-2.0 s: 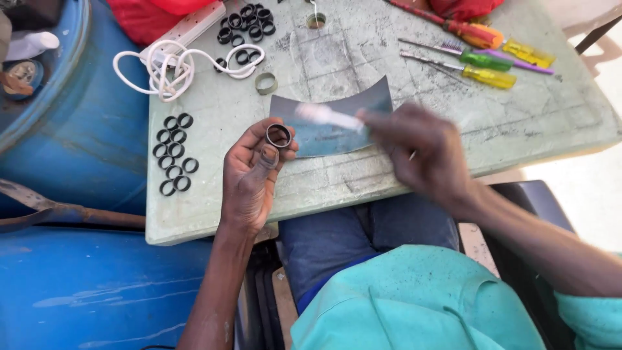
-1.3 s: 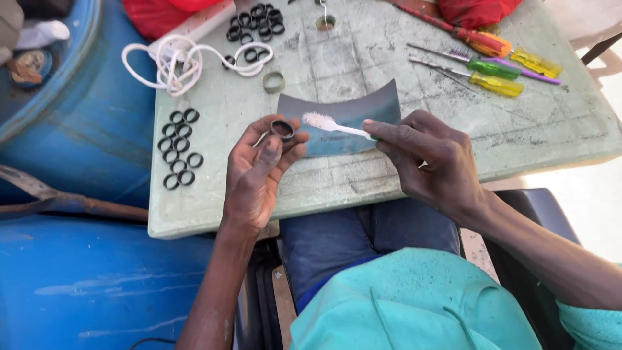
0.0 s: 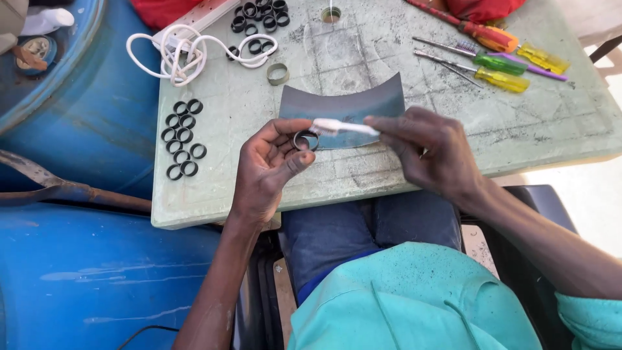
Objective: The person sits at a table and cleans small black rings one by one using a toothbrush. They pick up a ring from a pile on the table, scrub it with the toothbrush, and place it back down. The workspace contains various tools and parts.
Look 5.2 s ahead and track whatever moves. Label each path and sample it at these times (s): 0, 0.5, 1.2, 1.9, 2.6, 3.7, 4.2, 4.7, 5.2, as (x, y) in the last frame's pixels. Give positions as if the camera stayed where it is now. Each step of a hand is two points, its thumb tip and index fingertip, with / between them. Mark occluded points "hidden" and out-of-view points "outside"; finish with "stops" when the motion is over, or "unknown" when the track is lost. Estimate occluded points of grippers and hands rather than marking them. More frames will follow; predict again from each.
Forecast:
white and green toothbrush: (363, 129) (363, 146) (363, 139) (369, 138) (344, 152) (398, 114) (402, 109) (413, 102) (353, 103)
small black ring: (305, 141) (313, 139) (322, 144) (306, 134) (307, 140) (164, 160) stops
small black ring: (232, 53) (232, 53) (232, 53) (232, 53) (232, 53) (232, 53) (238, 38) (244, 23) (304, 100)
left hand: (312, 152)/(307, 123) (309, 148)/(308, 124) (314, 149)/(327, 132) (298, 149)/(297, 124) (298, 149)/(303, 126) (146, 165)/(136, 145) (223, 26)/(223, 13) (259, 30)/(251, 7) (296, 101)/(303, 85)
right hand: (385, 133)/(369, 124) (376, 145)/(363, 135) (397, 137)/(372, 131) (386, 155)/(371, 133) (368, 157)/(359, 150) (409, 127)/(406, 108) (414, 122)/(408, 105) (428, 112)/(419, 99) (381, 103)/(368, 102)

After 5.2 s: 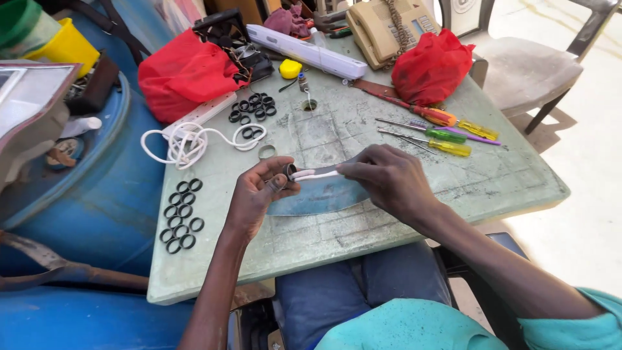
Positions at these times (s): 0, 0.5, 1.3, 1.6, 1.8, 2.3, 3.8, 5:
white and green toothbrush: (330, 173) (323, 199) (344, 168) (322, 195) (337, 178) (328, 190) (339, 168) (346, 149)
small black ring: (291, 173) (294, 184) (274, 172) (286, 173) (280, 174) (293, 176) (306, 183) (339, 192)
left hand: (285, 174)/(290, 160) (295, 190)/(297, 174) (271, 183)/(267, 165) (280, 184)/(281, 169) (275, 183)/(276, 171) (293, 186)/(293, 168) (307, 197)/(302, 173) (336, 204)/(334, 183)
right hand: (353, 171)/(342, 171) (334, 196)/(322, 201) (351, 162)/(345, 196) (331, 194)/(333, 220) (345, 178)/(344, 202) (336, 187)/(330, 189) (334, 183)/(332, 187) (353, 159)/(349, 197)

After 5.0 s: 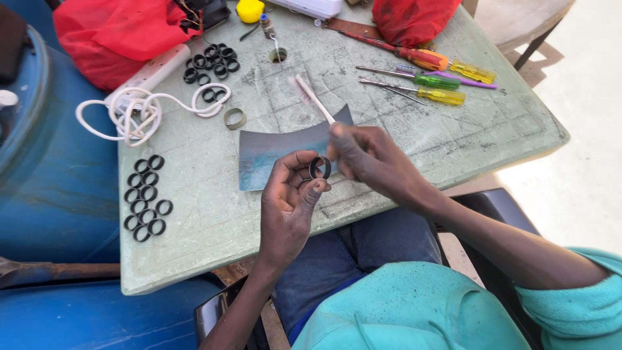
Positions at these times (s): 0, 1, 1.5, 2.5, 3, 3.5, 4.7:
white and green toothbrush: (325, 112) (323, 143) (330, 142) (315, 153) (323, 178) (302, 182) (321, 158)
small black ring: (320, 168) (273, 160) (256, 161) (271, 167) (265, 169) (259, 164) (281, 170)
left hand: (318, 180)/(314, 154) (265, 175)/(274, 144) (260, 174)/(252, 145) (271, 176)/(272, 148) (275, 178)/(264, 157) (260, 180)/(254, 151) (264, 166)/(278, 156)
right hand: (334, 124)/(333, 169) (331, 141)/(330, 148) (336, 142)/(328, 137) (327, 146)/(318, 140) (327, 188)/(344, 216) (306, 188)/(314, 205) (331, 155)/(341, 156)

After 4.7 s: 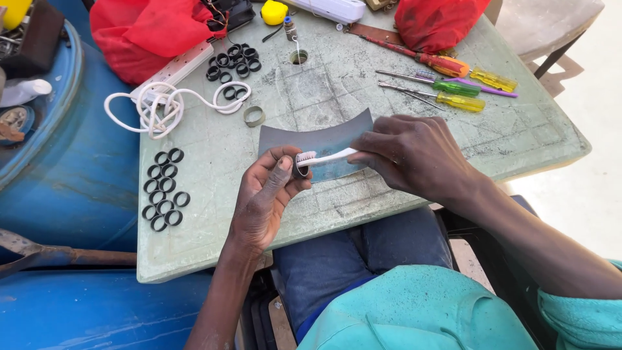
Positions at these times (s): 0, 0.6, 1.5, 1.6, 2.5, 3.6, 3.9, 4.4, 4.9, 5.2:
white and green toothbrush: (342, 155) (345, 131) (342, 147) (348, 148) (340, 152) (341, 161) (375, 177) (378, 178) (375, 174) (385, 166)
small black ring: (301, 165) (277, 149) (278, 154) (276, 154) (284, 153) (250, 159) (152, 201) (167, 177) (173, 180) (177, 181)
left hand: (286, 160)/(298, 152) (265, 158)/(270, 136) (267, 164)/(275, 140) (266, 165)/(270, 140) (272, 162)/(274, 137) (253, 175)/(238, 152) (154, 209)/(139, 194) (173, 185)/(166, 165) (241, 72)/(234, 57) (243, 77)/(232, 59)
right hand: (352, 152)/(361, 154) (363, 134)/(355, 174) (350, 153)/(358, 172) (359, 154)/(365, 175) (347, 152)/(358, 176) (353, 165)/(361, 175) (385, 181)/(388, 202) (389, 183)/(387, 208) (387, 181)/(381, 201) (396, 170)/(386, 188)

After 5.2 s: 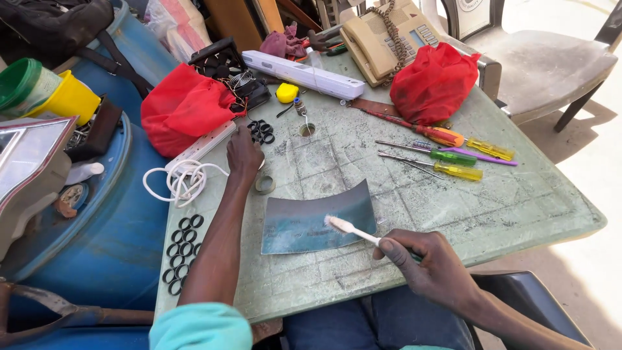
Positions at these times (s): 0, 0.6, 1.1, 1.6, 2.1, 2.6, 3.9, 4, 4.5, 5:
white and green toothbrush: (371, 238) (322, 216) (324, 238) (316, 233) (318, 233) (329, 219) (327, 224) (327, 229) (330, 239) (320, 241)
small black ring: hidden (288, 220) (286, 227) (282, 223) (284, 221) (278, 225) (275, 228) (279, 227) (281, 232) (278, 227)
left hand: (257, 146)/(248, 133) (282, 225)/(288, 202) (288, 236)/(289, 213) (274, 230)/(284, 211) (282, 232)/(286, 205) (277, 233)/(274, 204) (283, 234)/(274, 215) (285, 233)/(281, 214) (290, 236)/(286, 215) (278, 234)/(284, 212)
right hand: (380, 244)/(375, 259) (337, 213)/(335, 215) (335, 234)/(337, 256) (323, 235)/(314, 234) (331, 238)/(323, 228) (340, 225)/(330, 215) (344, 226)/(332, 218) (345, 229)/(331, 221) (341, 238)/(336, 244) (324, 245)/(321, 237)

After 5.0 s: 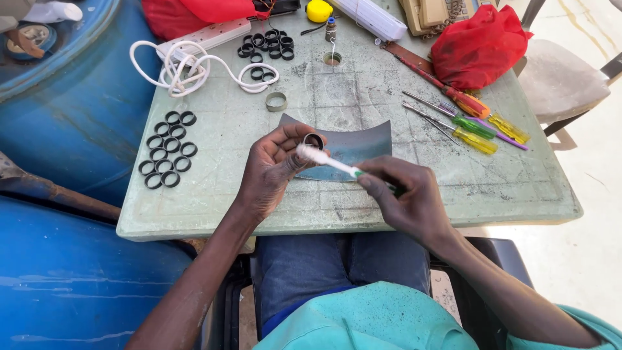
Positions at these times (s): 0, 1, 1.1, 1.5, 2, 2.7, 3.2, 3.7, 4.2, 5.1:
white and green toothbrush: (350, 170) (371, 141) (382, 135) (366, 159) (368, 155) (367, 198) (373, 207) (375, 198) (372, 199) (351, 155)
small black ring: (313, 142) (321, 152) (318, 149) (318, 150) (316, 145) (231, 106) (152, 114) (162, 118) stops
small black ring: (257, 73) (257, 73) (257, 73) (257, 73) (257, 73) (257, 73) (257, 73) (257, 73) (258, 73) (306, 152)
left hand: (308, 151)/(313, 132) (316, 156)/(325, 139) (313, 152)/(321, 134) (320, 157)/(324, 131) (313, 154)/(307, 107) (238, 120)/(233, 92) (150, 122)/(148, 99) (222, 85)/(234, 81) (255, 76)/(262, 79) (307, 154)/(314, 142)
right hand: (355, 174)/(350, 166) (380, 148)/(382, 144) (392, 143)/(389, 140) (374, 167)/(372, 166) (377, 161)/(372, 158) (378, 193)/(367, 221) (381, 201)/(389, 230) (388, 195)/(368, 218) (387, 195)/(367, 221) (372, 158)/(359, 152)

